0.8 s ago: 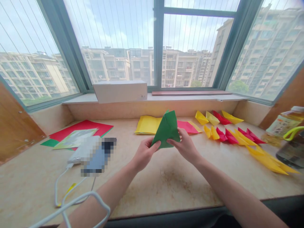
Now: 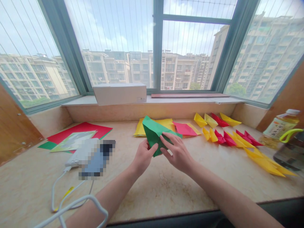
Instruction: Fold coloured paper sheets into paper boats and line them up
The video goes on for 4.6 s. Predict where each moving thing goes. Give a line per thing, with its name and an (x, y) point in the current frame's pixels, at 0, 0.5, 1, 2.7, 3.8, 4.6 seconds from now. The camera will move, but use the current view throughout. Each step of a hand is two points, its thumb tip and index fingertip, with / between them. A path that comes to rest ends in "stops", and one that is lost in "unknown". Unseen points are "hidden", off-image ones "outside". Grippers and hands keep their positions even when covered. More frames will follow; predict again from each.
green folded paper sheet: (158, 133) (157, 136) (164, 134) (156, 127) (147, 133) (146, 135)
left hand: (160, 144)/(159, 139) (160, 145)/(158, 138) (155, 138)/(157, 137) (158, 141)/(159, 138) (152, 136)/(151, 131) (152, 138)/(153, 133)
right hand: (163, 149)/(159, 137) (165, 151)/(158, 140) (169, 141)/(166, 137) (172, 140)/(171, 140) (172, 139)/(170, 139) (170, 140)/(169, 137)

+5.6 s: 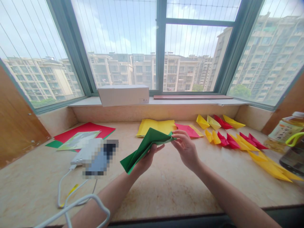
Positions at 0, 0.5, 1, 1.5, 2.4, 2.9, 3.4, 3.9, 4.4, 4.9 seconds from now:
green folded paper sheet: (148, 143) (147, 140) (148, 143) (149, 142) (147, 135) (151, 136) (158, 129) (160, 129) (161, 131) (159, 132)
right hand: (173, 141)/(172, 138) (171, 143)/(169, 137) (172, 144)/(168, 142) (171, 143)/(167, 144) (172, 144)/(167, 138) (170, 141)/(169, 145) (175, 136)/(175, 140) (178, 135)/(176, 138) (178, 135)/(177, 137) (176, 135)/(175, 132)

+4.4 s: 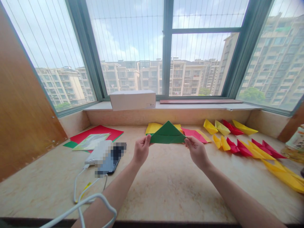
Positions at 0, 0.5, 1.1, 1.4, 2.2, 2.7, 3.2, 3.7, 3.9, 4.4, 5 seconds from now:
green folded paper sheet: (168, 134) (166, 135) (168, 136) (169, 133) (159, 134) (170, 140) (177, 150) (177, 150) (175, 148) (175, 148) (168, 143)
left hand: (151, 136)/(156, 139) (152, 138)/(153, 137) (154, 142)/(158, 136) (157, 141)/(158, 141) (168, 145)/(168, 143) (170, 148)/(170, 150) (174, 155)/(170, 161) (174, 152)/(170, 159) (173, 151)/(168, 158) (173, 152)/(169, 163) (169, 147)/(174, 151)
right hand: (185, 139)/(184, 141) (183, 139)/(182, 136) (184, 141)/(181, 136) (186, 141)/(182, 134) (170, 156)/(164, 145) (179, 142)/(175, 144) (185, 139)/(183, 149) (183, 140)/(180, 144) (179, 143)/(175, 142) (177, 146)/(176, 144) (173, 155)/(169, 146)

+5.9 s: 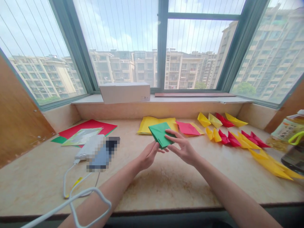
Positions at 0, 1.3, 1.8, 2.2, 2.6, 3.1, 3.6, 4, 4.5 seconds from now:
green folded paper sheet: (161, 134) (166, 140) (166, 139) (167, 139) (167, 139) (168, 141) (166, 150) (167, 148) (167, 151)
left hand: (159, 143)/(168, 145) (158, 139)/(161, 137) (159, 140)/(161, 144) (159, 141)/(161, 146) (159, 142)/(165, 142) (162, 143)/(168, 143) (163, 142)/(162, 149) stops
right hand: (169, 147)/(164, 136) (175, 134)/(173, 135) (176, 133)/(173, 132) (177, 131)/(171, 131) (178, 133)/(175, 130) (176, 133)/(175, 134) (169, 140)/(169, 135) (174, 136)/(172, 140) (174, 135)/(172, 143)

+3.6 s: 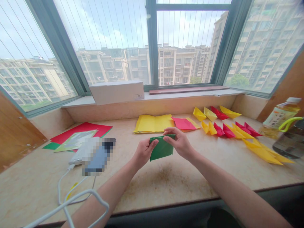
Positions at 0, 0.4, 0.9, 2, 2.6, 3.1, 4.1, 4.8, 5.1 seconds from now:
green folded paper sheet: (162, 148) (162, 146) (163, 149) (163, 142) (158, 137) (162, 138) (161, 140) (164, 140) (165, 140)
left hand: (158, 140)/(158, 147) (156, 138)/(158, 145) (155, 137)/(158, 145) (161, 141)/(161, 139) (156, 136)/(151, 129) (155, 140)/(153, 127) (158, 139)/(156, 139) (160, 141)/(163, 143) (162, 143)/(166, 146)
right hand: (164, 138)/(164, 133) (169, 133)/(167, 137) (169, 132)/(168, 140) (164, 137)/(163, 133) (163, 140)/(160, 133) (162, 140)/(158, 139) (164, 139)/(164, 133) (166, 136)/(168, 140) (168, 135)/(170, 140)

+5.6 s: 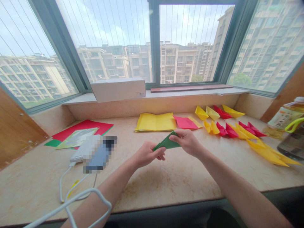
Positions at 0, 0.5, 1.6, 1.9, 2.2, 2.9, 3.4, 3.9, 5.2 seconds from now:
green folded paper sheet: (167, 142) (167, 144) (164, 134) (165, 132) (169, 135) (165, 138) (163, 137) (163, 137) (162, 134)
left hand: (166, 147)/(165, 157) (168, 149)/(167, 157) (164, 141)/(163, 147) (165, 142)/(164, 153) (168, 146)/(164, 159) (168, 148)/(167, 134) (166, 144)/(165, 133) (159, 139)/(164, 136) (166, 141)/(167, 139)
right hand: (170, 137)/(175, 143) (168, 140)/(172, 146) (166, 141)/(170, 151) (167, 137)/(173, 149) (168, 140)/(172, 150) (161, 150)/(166, 151) (168, 139)/(167, 131) (172, 138)/(166, 131) (167, 137)/(164, 140)

